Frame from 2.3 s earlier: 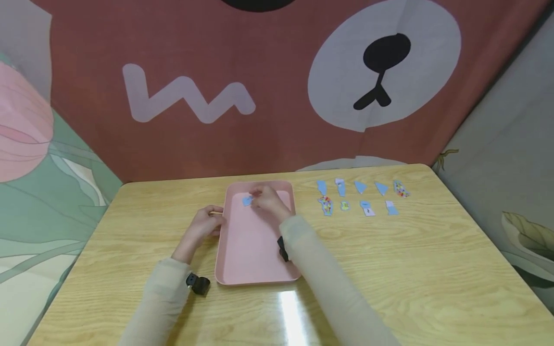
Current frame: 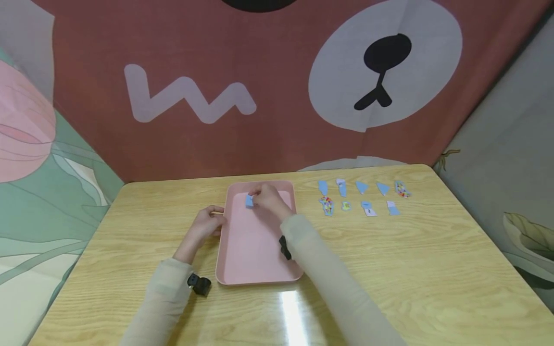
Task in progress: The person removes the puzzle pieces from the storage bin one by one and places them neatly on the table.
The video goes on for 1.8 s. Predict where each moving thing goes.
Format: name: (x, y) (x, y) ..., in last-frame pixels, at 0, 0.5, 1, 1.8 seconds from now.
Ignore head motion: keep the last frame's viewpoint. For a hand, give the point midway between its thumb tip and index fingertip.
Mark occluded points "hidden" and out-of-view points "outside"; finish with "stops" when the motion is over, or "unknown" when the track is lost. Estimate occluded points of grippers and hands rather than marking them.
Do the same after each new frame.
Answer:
light blue puzzle piece: (249, 201) (252, 187) (275, 171) (329, 174)
right hand: (253, 198) (256, 184) (280, 168) (333, 170)

